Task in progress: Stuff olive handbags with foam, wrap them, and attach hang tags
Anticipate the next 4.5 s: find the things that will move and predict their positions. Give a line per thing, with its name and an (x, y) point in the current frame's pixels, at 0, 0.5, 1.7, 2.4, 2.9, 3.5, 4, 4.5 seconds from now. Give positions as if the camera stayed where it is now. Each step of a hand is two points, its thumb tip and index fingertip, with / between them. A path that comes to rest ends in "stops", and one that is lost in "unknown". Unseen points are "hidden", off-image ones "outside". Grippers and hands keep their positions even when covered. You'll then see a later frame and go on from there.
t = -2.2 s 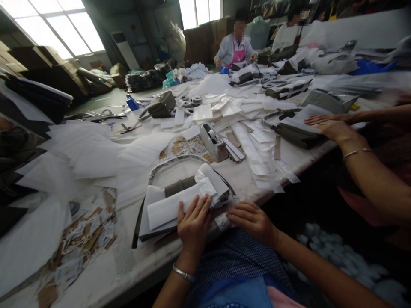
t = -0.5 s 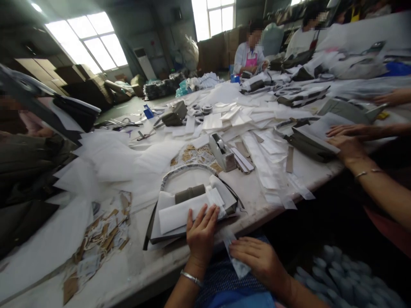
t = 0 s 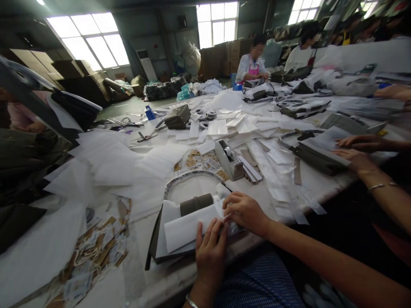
left hand: (224, 236)/(228, 225) (221, 235)/(227, 221) (216, 232)/(225, 217) (217, 232)/(226, 217) (221, 231)/(225, 219) (222, 234)/(226, 224) stops
right hand: (223, 215)/(225, 217) (221, 212)/(225, 208) (229, 142)/(229, 147) (240, 172)/(243, 175) (231, 215)/(231, 219) (226, 216)/(223, 214) (223, 212)/(220, 203) (216, 204)/(214, 194)

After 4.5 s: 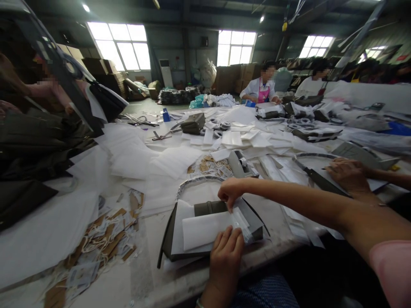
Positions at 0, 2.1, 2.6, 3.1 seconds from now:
right hand: (229, 212)/(227, 202) (226, 207)/(225, 206) (241, 254)/(236, 227) (239, 249)/(236, 226)

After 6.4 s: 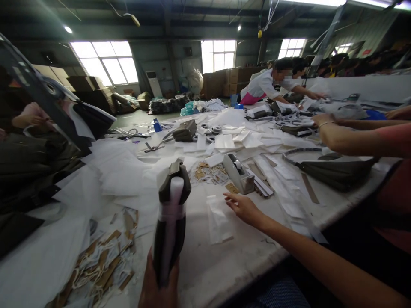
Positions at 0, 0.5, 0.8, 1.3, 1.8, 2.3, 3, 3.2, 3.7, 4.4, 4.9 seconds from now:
olive handbag with foam padding: (171, 222) (181, 221) (178, 217) (177, 217) (183, 216) (190, 218) (193, 217) (192, 217) (192, 216) (196, 219) (198, 218)
thin white foam strip: (171, 211) (182, 212) (180, 211) (180, 211) (187, 208) (195, 204) (197, 203) (197, 204) (197, 202) (201, 202) (204, 204)
thin white foam strip: (218, 218) (218, 218) (218, 218) (218, 218) (218, 212) (222, 221) (220, 213) (220, 207) (228, 243) (229, 244) (226, 257)
left hand: (167, 260)/(143, 253) (172, 258)/(152, 250) (170, 260)/(150, 251) (170, 260)/(149, 250) (173, 258)/(154, 246) (181, 256)/(164, 242) (182, 255)/(166, 241) (181, 255)/(165, 241) (181, 256)/(165, 241) (185, 256)/(171, 242) (186, 255)/(172, 241)
right hand: (226, 202)/(221, 194) (212, 195)/(207, 191) (221, 193)/(219, 190) (201, 175)/(200, 173) (225, 214)/(228, 208) (224, 219)/(229, 212) (218, 217)/(223, 211) (222, 213)/(222, 209) (241, 248)/(246, 263) (249, 285)/(245, 300) (223, 278)/(215, 241)

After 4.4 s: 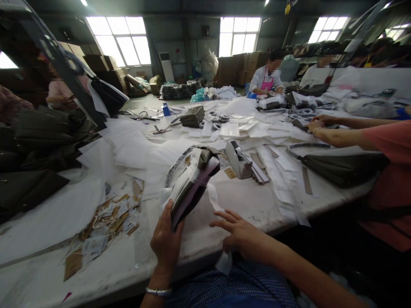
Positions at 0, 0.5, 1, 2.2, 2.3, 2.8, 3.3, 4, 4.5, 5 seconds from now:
olive handbag with foam padding: (191, 187) (193, 187) (193, 184) (220, 211) (220, 211) (225, 209) stops
thin white foam strip: (198, 175) (200, 177) (199, 174) hidden hidden hidden (252, 204) stops
thin white foam strip: (218, 214) (216, 225) (210, 242) (200, 184) (202, 183) (199, 180) (205, 212) (209, 215) (204, 175) (211, 220)
left hand: (181, 217)/(169, 203) (181, 216)/(171, 202) (181, 214)/(172, 200) (213, 240)/(222, 226) (212, 239)/(222, 226) (212, 238)/(221, 225) (212, 239)/(219, 224) (210, 235)/(216, 226) stops
right hand: (230, 244)/(225, 253) (210, 239)/(208, 212) (201, 238)/(198, 211) (196, 179)/(198, 179) (197, 179)/(198, 179) (195, 175)/(196, 172) (211, 218)/(205, 220) (216, 221)/(210, 224) (203, 176)/(204, 174) (217, 233)/(209, 235)

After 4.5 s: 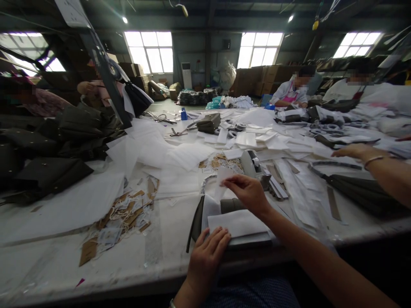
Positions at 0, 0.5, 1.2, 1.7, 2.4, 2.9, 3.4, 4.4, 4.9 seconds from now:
thin white foam strip: (223, 181) (227, 229) (220, 243) (220, 238) (217, 239) (219, 243) (225, 260) (223, 250) (218, 220)
left hand: (223, 245)/(231, 235) (224, 248)/(228, 235) (213, 241)/(222, 228) (216, 244)/(224, 228) (221, 247)/(224, 229) (222, 248)/(223, 232) (227, 247)/(225, 231) (228, 249)/(225, 232) unknown
right hand: (223, 182)/(223, 181) (233, 245)/(225, 245) (241, 263)/(234, 248) (225, 249)/(222, 224) (235, 247)/(224, 230) (220, 277)/(212, 273) (241, 298)/(230, 302) (229, 242)/(223, 231) (219, 241)/(219, 229)

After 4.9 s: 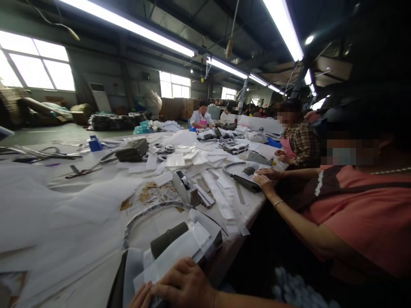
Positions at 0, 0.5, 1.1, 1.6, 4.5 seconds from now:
thin white foam strip: (149, 275) (148, 286) outside outside (154, 286)
right hand: (155, 306)/(151, 289) outside/(159, 301) outside outside (196, 196)/(199, 198)

